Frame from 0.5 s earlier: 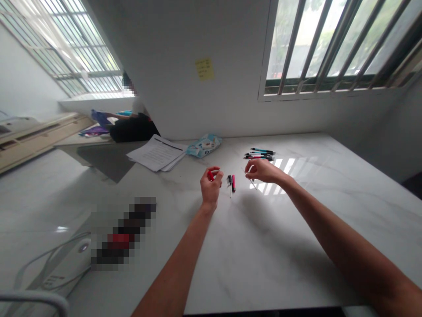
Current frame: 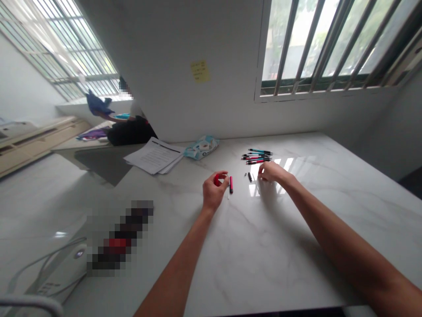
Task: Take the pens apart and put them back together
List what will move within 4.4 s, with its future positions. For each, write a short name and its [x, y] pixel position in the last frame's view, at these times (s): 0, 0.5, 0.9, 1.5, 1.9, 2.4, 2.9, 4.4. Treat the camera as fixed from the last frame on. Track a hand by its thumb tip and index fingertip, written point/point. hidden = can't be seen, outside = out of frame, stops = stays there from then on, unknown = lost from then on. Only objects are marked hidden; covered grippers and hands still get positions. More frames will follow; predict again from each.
red pen barrel: [218, 180] [222, 181] [223, 181] [227, 183] [232, 179] [233, 175] [239, 174] [252, 171]
left hand: [230, 177]/[228, 173] [232, 180]/[232, 176] [233, 181]/[234, 177] [236, 184]/[237, 179] [237, 181]/[239, 178] [238, 176]/[239, 172] [240, 174]/[240, 174] [253, 176]/[249, 176]
right hand: [261, 177]/[259, 177] [256, 178]/[253, 177] [253, 180]/[251, 178] [253, 181]/[249, 177] [256, 181]/[252, 180] [255, 180]/[251, 179] [255, 179]/[251, 179] [259, 165]/[259, 166]

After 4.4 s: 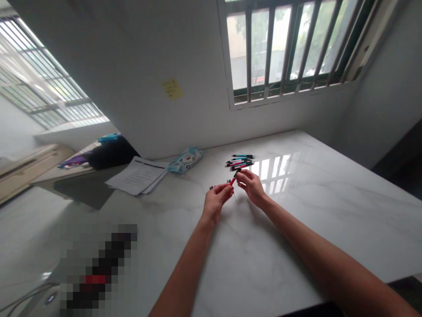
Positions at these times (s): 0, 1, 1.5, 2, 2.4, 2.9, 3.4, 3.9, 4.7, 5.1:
red pen barrel: [233, 180] [239, 184] [238, 184] [235, 188] stops
left hand: [233, 186]/[231, 185] [229, 192]/[231, 192] [230, 191]/[232, 188] [229, 189]/[230, 182] [232, 198]/[234, 196] [232, 199]/[236, 200] [229, 196]/[233, 197] [209, 185]/[213, 180] [226, 196]/[220, 179] [227, 196]/[222, 179]
right hand: [237, 174]/[239, 174] [241, 185]/[236, 182] [238, 185]/[234, 184] [236, 186]/[233, 184] [235, 186]/[232, 185] [234, 187]/[231, 186] [232, 187]/[229, 186] [236, 180]/[229, 169] [233, 181]/[222, 174] [233, 181]/[221, 175]

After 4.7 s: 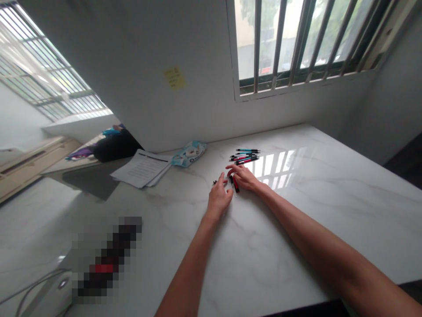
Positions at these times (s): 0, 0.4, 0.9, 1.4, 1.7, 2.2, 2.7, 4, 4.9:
red pen barrel: [246, 160] [246, 160] [245, 162] [247, 167] [250, 166] [261, 175] [253, 179] [243, 192] [216, 185]
black pen grip section: [239, 163] [239, 163] [238, 163] [242, 169] [244, 169] [258, 179] [243, 179] [249, 182] [211, 172]
left hand: [229, 190]/[224, 173] [231, 190]/[226, 173] [229, 190]/[226, 172] [226, 187]/[225, 170] [226, 185]/[227, 170] [233, 183]/[236, 171] [249, 188]/[249, 174] [247, 179]/[244, 193] [217, 171]/[216, 184]
right hand: [236, 175]/[225, 168] [236, 175]/[225, 169] [247, 166]/[239, 157] [250, 165]/[244, 159] [251, 164]/[248, 165] [263, 171]/[258, 171] [254, 177]/[252, 177] [252, 174]/[250, 170] [252, 175]/[250, 172]

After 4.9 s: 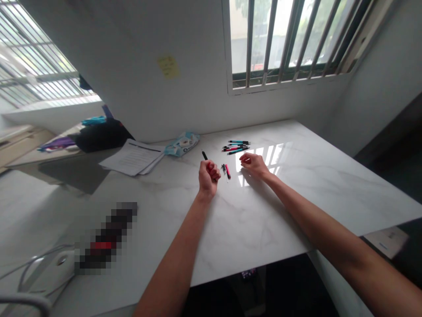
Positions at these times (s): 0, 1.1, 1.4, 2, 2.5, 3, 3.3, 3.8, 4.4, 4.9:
red pen barrel: [210, 166] [231, 173] [229, 173] [228, 173] [229, 173] [228, 172] [229, 172] [230, 173] [234, 176] [230, 174]
black pen grip section: [204, 156] [238, 167] [232, 163] [230, 164] [230, 163] [229, 162] [231, 163] [231, 163] [245, 143] [250, 162]
left hand: [210, 157]/[209, 169] [239, 177]/[237, 181] [239, 177]/[237, 178] [238, 178]/[231, 179] [238, 178]/[233, 178] [238, 178]/[231, 177] [239, 178]/[234, 178] [242, 177]/[234, 177] [246, 179]/[233, 180] [244, 175]/[230, 178]
right hand: [241, 164]/[239, 161] [224, 168]/[235, 177] [225, 170]/[234, 172] [230, 171]/[225, 162] [229, 171]/[225, 160] [231, 170]/[226, 157] [230, 170]/[226, 158] [231, 169]/[228, 159] [245, 148]/[245, 136] [248, 166]/[246, 160]

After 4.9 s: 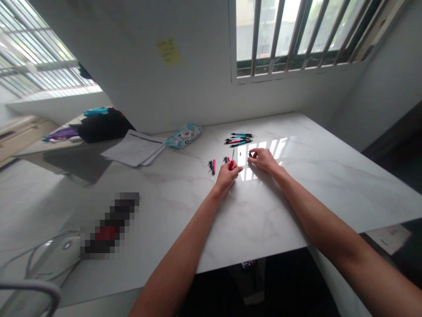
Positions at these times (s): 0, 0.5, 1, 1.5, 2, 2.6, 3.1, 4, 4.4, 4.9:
red pen barrel: [232, 166] [229, 165] [228, 163] [225, 163] [226, 163] [227, 162] [230, 164] [213, 156] [216, 157] [217, 158]
black pen grip section: [252, 155] [251, 155] [250, 155] [248, 156] [242, 157] hidden hidden hidden [243, 158] [243, 158]
thin pen refill: [233, 154] [231, 154] [229, 151] [227, 151] [227, 151] [229, 152] [232, 153] [232, 152] [249, 160] [249, 162]
left hand: [246, 167]/[232, 170] [242, 167]/[230, 170] [242, 164]/[229, 169] [240, 162]/[226, 168] [240, 163]/[227, 168] [239, 164]/[233, 168] [240, 166]/[233, 169] [222, 150]/[222, 151] [224, 152]/[227, 155] [225, 151]/[227, 156]
right hand: [250, 158]/[248, 153] [240, 159]/[237, 141] [240, 159]/[237, 142] [251, 160]/[245, 143] [246, 162]/[239, 144] [229, 160]/[227, 158] [231, 155]/[231, 155] [233, 155]/[233, 150] [250, 155]/[250, 157] [250, 159]/[247, 158]

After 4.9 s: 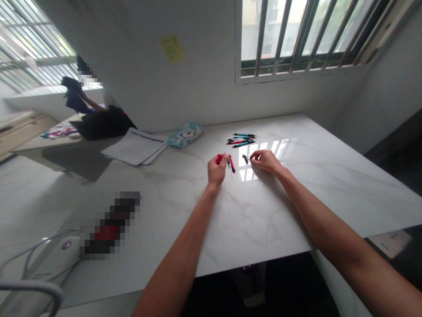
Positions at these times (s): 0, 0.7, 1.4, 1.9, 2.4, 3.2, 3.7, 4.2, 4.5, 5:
red pen barrel: [220, 158] [222, 159] [226, 161] [227, 162] [225, 159] [222, 153] [222, 155] [242, 156] [249, 139] [259, 157]
left hand: [229, 152]/[231, 156] [231, 153]/[232, 157] [236, 157]/[237, 161] [234, 158]/[236, 167] unknown
right hand: [253, 160]/[250, 159] [252, 161]/[248, 160] [247, 158]/[241, 150] [234, 162]/[229, 160] [248, 155]/[243, 150] [241, 158]/[239, 157] [230, 166]/[234, 162] [243, 147]/[246, 152] [253, 140]/[255, 141] [258, 161]/[257, 157]

